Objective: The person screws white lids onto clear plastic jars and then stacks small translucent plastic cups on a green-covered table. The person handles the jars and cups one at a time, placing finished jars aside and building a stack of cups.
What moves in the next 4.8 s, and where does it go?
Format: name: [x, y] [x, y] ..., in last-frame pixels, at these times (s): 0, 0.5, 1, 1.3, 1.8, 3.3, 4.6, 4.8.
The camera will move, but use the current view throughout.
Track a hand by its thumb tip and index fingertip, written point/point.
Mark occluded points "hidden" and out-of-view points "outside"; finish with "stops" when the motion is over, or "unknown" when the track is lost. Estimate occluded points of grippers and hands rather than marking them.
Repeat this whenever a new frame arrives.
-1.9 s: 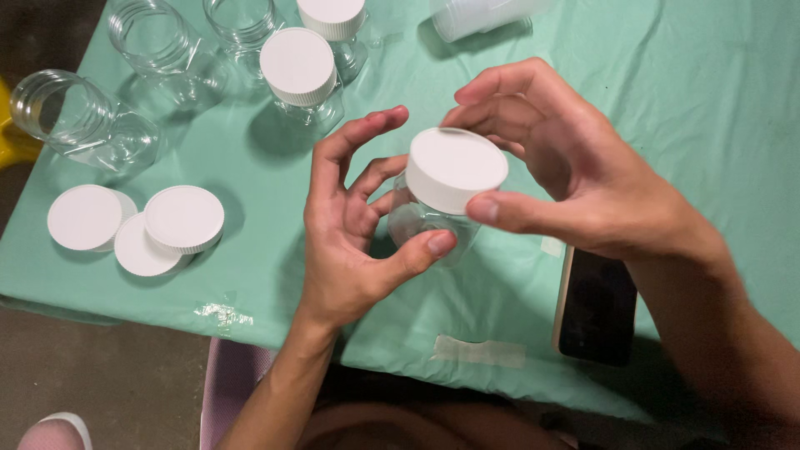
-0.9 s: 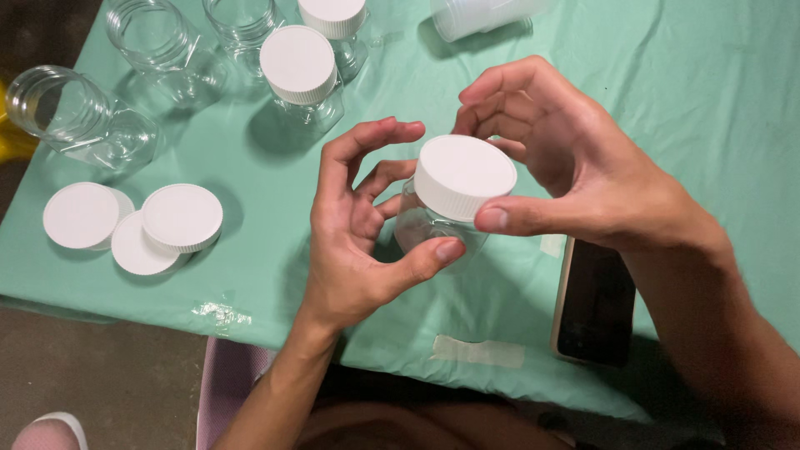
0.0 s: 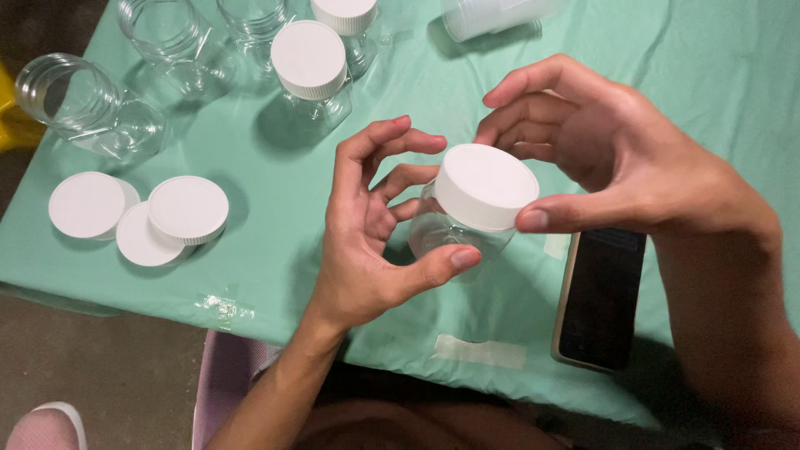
clear plastic jar: [456, 234] [455, 234] [455, 236] [451, 228] [454, 224] [267, 180] [294, 176] [294, 176]
white ribbed lid: [486, 184] [481, 181] [478, 181] [475, 178] [482, 179] [257, 142] [282, 141] [282, 141]
clear plastic jar: [98, 112] [98, 112] [98, 112] [98, 112] [98, 112] [98, 112] [137, 115] [368, 154]
white ribbed lid: [188, 209] [188, 209] [188, 209] [188, 209] [188, 209] [188, 209] [422, 142] [496, 83]
left hand: [467, 257]/[400, 131] [464, 257]/[400, 131] [461, 253]/[399, 132] [470, 255]/[404, 135] [475, 260]/[420, 133] [284, 196]/[233, 160] [194, 177]/outside [411, 216]/[316, 62]
right hand: [521, 228]/[480, 97] [519, 244]/[479, 113] [505, 223]/[470, 97] [499, 227]/[474, 92] [502, 226]/[477, 110] [625, 175]/[633, 132] [416, 235]/[382, 105] [556, 174]/[543, 72]

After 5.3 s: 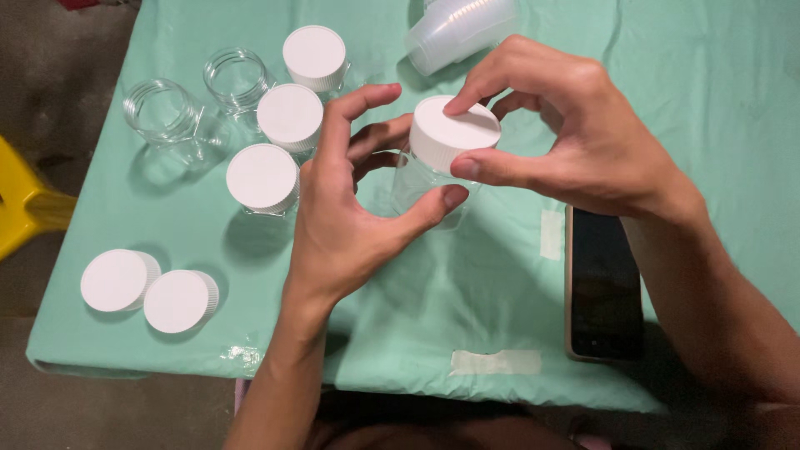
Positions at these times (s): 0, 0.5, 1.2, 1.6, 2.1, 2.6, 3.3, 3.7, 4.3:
clear plastic jar: [434, 183] [452, 189] [437, 181] [431, 180] [428, 161] [346, 124] [352, 134] [348, 146] [372, 173]
white ribbed lid: [455, 131] [465, 126] [439, 130] [431, 122] [422, 104] [330, 31] [344, 45] [339, 63] [371, 93]
left hand: [461, 193]/[392, 96] [458, 194]/[405, 99] [443, 187]/[379, 89] [438, 182]/[386, 98] [439, 169]/[373, 69] [365, 130]/outside [341, 143]/outside [332, 152]/outside [358, 186]/outside
right hand: [458, 171]/[449, 109] [500, 170]/[481, 112] [464, 154]/[453, 112] [450, 149]/[432, 101] [430, 138]/[415, 60] [379, 85]/outside [340, 71]/outside [305, 11]/outside [386, 138]/[318, 39]

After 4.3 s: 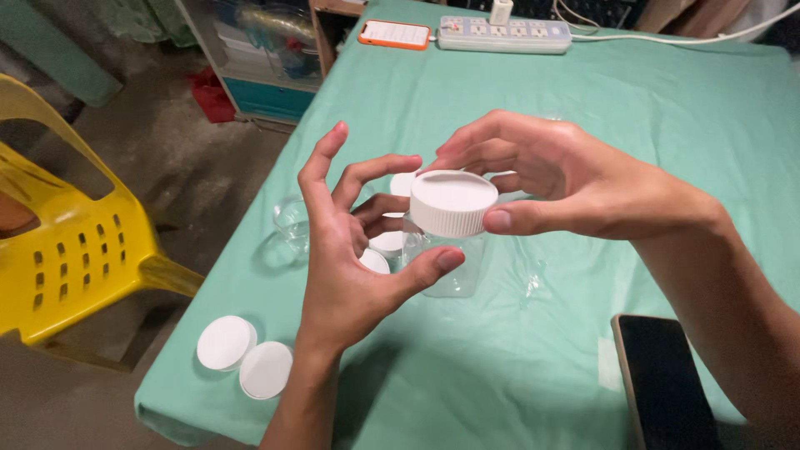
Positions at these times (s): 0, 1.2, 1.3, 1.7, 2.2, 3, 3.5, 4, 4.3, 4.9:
clear plastic jar: [445, 260] [531, 337] [527, 338] [240, 239] [297, 287] [312, 280] stops
white ribbed lid: [452, 202] [540, 297] [537, 302] [195, 231] [285, 266] [309, 260] stops
clear plastic jar: [294, 225] [294, 225] [294, 225] [294, 225] [294, 225] [294, 225] [264, 183] [443, 208] [548, 238] [568, 274]
white ribbed lid: [266, 370] [266, 370] [266, 370] [266, 370] [266, 370] [262, 352] [348, 377] [653, 214] [610, 223] [591, 235]
left hand: [458, 258]/[344, 126] [560, 361]/[528, 238] [558, 364]/[529, 247] [249, 261]/[182, 200] [304, 306]/[267, 238] [292, 228]/[294, 212] [267, 211]/[252, 199] [469, 257]/[445, 186] [559, 276]/[521, 194] [575, 312]/[525, 212]
right hand: [488, 227]/[446, 166] [565, 325]/[563, 245] [572, 335]/[572, 248] [654, 331]/[649, 290] [641, 306]/[634, 290] [269, 426]/[240, 373] [361, 409]/[351, 392] [670, 258]/[685, 199] [654, 242]/[650, 202] [612, 256]/[597, 213]

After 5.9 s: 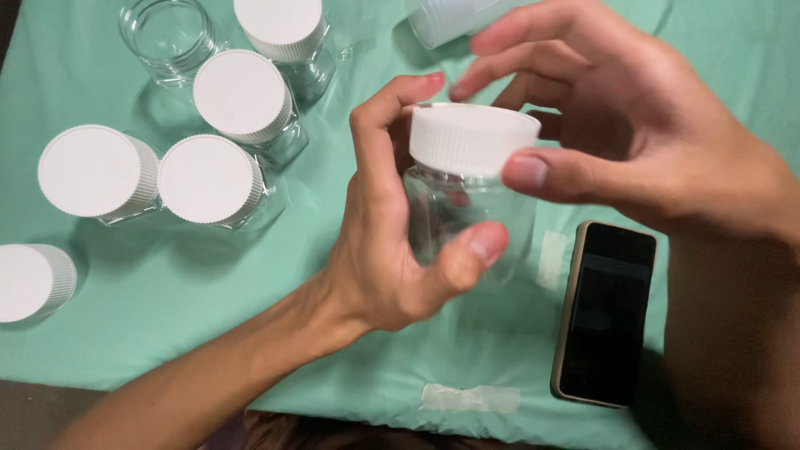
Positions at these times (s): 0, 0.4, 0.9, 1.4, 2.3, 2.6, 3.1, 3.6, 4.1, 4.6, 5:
clear plastic jar: [469, 219] [466, 209] [482, 205] [491, 221] [491, 220] [490, 216] [488, 216] [491, 218] [487, 215] [487, 203] [486, 190]
white ribbed lid: [472, 138] [480, 138] [500, 134] [512, 151] [519, 150] [520, 146] [517, 146] [518, 149] [513, 147] [516, 134] [518, 117]
left hand: [493, 243]/[418, 97] [503, 228]/[416, 93] [510, 236]/[437, 94] [520, 251]/[452, 101] [515, 257]/[448, 104] [516, 253]/[446, 99] [513, 254]/[442, 101] [519, 253]/[446, 101] [524, 245]/[441, 95] [522, 241]/[433, 85] [515, 232]/[422, 79]
right hand: [513, 172]/[480, 47] [530, 148]/[487, 69] [544, 145]/[513, 64] [540, 182]/[509, 53] [542, 198]/[498, 65] [564, 199]/[530, 83] [555, 195]/[504, 92] [528, 192]/[484, 79] [526, 190]/[499, 76] [533, 182]/[493, 74] [556, 158]/[522, 73]

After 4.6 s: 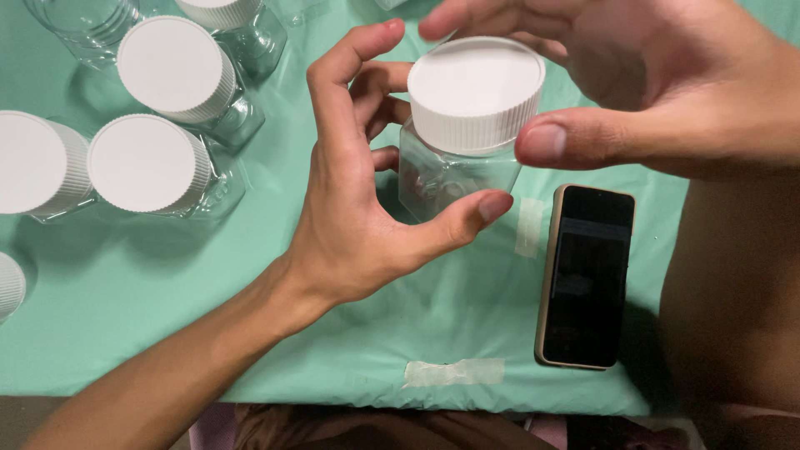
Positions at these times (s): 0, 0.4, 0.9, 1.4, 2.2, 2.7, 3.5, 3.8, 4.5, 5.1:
clear plastic jar: [459, 175] [457, 161] [461, 171] [458, 176] [441, 179] [427, 195] [387, 247] [408, 260] [387, 263] [388, 272]
white ribbed lid: [475, 93] [476, 73] [477, 81] [462, 84] [479, 100] [476, 125] [402, 208] [435, 224] [399, 215] [389, 219]
left hand: [494, 214]/[382, 43] [485, 205]/[371, 38] [480, 210]/[377, 33] [481, 218]/[376, 39] [496, 229]/[374, 28] [496, 323]/[333, 33] [428, 407]/[258, 151] [448, 420]/[301, 167] [411, 384]/[265, 170] [402, 393]/[256, 171]
right hand: [496, 147]/[446, 23] [521, 117]/[482, 22] [500, 154]/[453, 52] [506, 127]/[489, 41] [488, 210]/outside [543, 315]/outside [442, 433]/[453, 141] [431, 397]/[431, 157] [389, 307]/[394, 149] [412, 285]/[403, 161]

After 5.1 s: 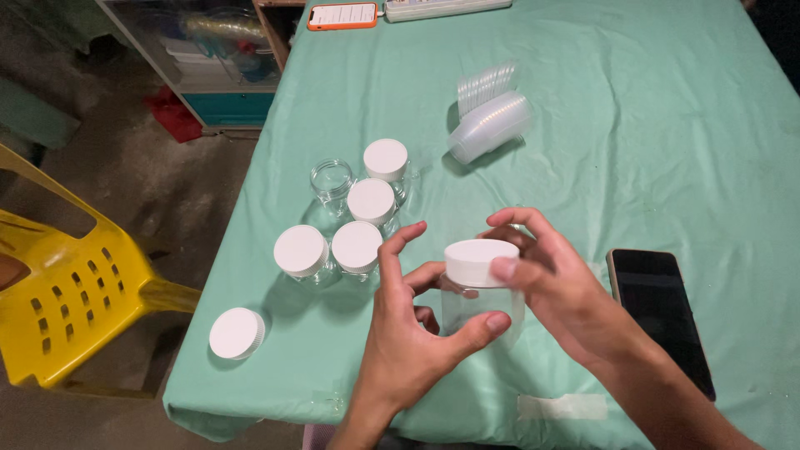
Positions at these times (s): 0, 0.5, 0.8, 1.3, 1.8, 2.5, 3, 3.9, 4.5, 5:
clear plastic jar: [481, 312] [482, 314] [480, 314] [436, 290] [254, 220] [297, 227] stops
white ribbed lid: [481, 261] [485, 263] [477, 264] [434, 245] [230, 193] [276, 211] stops
clear plastic jar: [332, 186] [332, 186] [332, 186] [332, 186] [332, 186] [332, 186] [309, 156] [538, 238] [538, 224] [540, 222]
white ribbed lid: [236, 333] [236, 333] [236, 333] [236, 333] [236, 333] [236, 333] [241, 336] [501, 191] [531, 173] [536, 174]
left hand: [503, 321]/[420, 229] [504, 321]/[420, 229] [498, 317]/[422, 233] [462, 301]/[368, 215] [258, 219]/[201, 183] [249, 296]/[207, 243] [262, 347]/[250, 297] [525, 206]/[508, 172] [537, 222]/[506, 156] [551, 242]/[494, 154]
right hand: [500, 265]/[487, 223] [510, 267]/[487, 221] [508, 263]/[498, 225] [588, 259]/[578, 209] [633, 216]/[644, 180] [306, 193]/[302, 148] [304, 169]/[291, 120] [548, 237]/[527, 144] [552, 192]/[530, 154] [543, 191]/[541, 153]

